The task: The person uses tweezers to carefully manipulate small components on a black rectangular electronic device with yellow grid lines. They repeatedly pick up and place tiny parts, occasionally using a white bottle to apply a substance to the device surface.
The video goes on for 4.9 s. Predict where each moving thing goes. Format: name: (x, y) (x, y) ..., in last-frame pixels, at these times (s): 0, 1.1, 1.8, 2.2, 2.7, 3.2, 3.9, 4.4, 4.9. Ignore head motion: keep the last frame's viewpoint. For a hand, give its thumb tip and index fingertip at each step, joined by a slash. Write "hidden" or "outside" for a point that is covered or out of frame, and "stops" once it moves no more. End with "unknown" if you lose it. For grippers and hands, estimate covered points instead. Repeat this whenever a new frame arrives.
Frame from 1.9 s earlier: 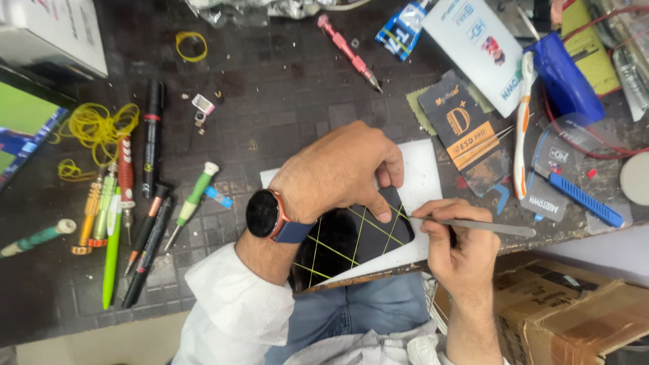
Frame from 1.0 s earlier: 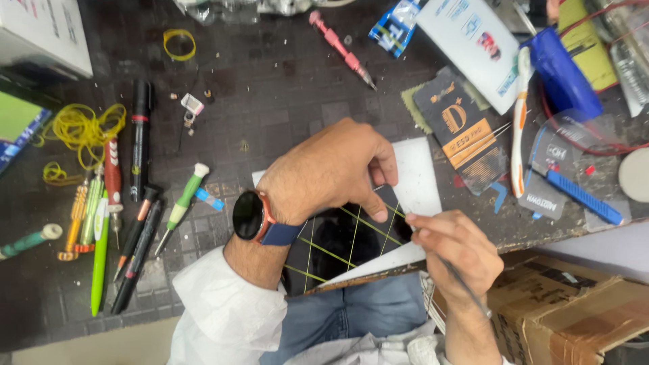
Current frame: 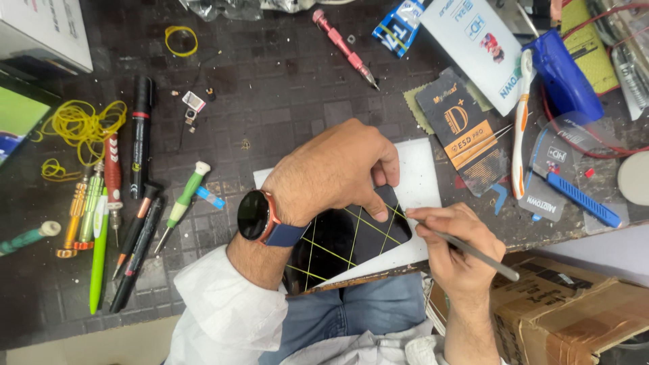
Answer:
metal tweezers: (467, 249) (477, 225) (477, 255) (474, 227) (455, 260) (490, 242) (470, 224) (465, 242) (477, 275)
right hand: (423, 218)/(434, 219) (434, 213)/(443, 208) (436, 217)/(454, 219) (429, 214)/(442, 209) (411, 219)/(430, 229) (439, 217)/(461, 217) (433, 213)/(433, 210) (427, 218)/(429, 218) (444, 221)/(449, 221)

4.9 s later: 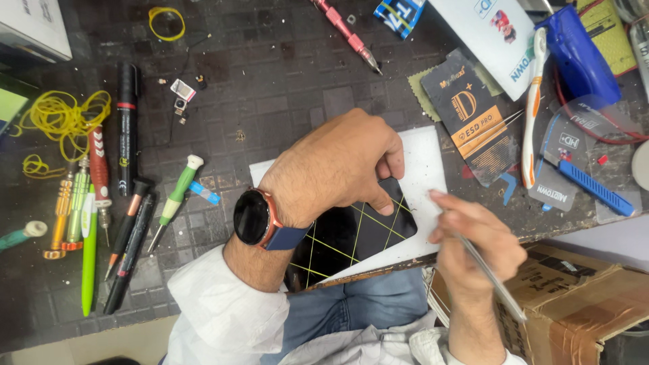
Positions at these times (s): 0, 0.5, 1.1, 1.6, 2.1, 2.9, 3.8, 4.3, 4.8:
metal tweezers: (485, 268) (483, 219) (474, 227) (482, 223) (481, 224) (478, 229) (483, 275) (491, 188) (489, 121)
right hand: (450, 212)/(455, 212) (432, 202)/(445, 200) (424, 206)/(436, 205) (428, 205)/(444, 203) (429, 205)/(443, 203) (427, 208)/(437, 205) (447, 208)/(458, 211) (467, 200)/(488, 181) (472, 180)/(485, 151)

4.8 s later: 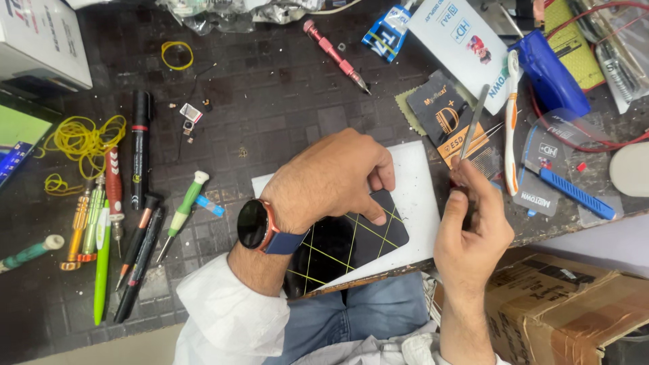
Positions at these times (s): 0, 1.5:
metal tweezers: (469, 135) (458, 149)
white and orange toothbrush: (511, 122) (490, 192)
right hand: (460, 190)/(469, 162) (526, 242)/(522, 229)

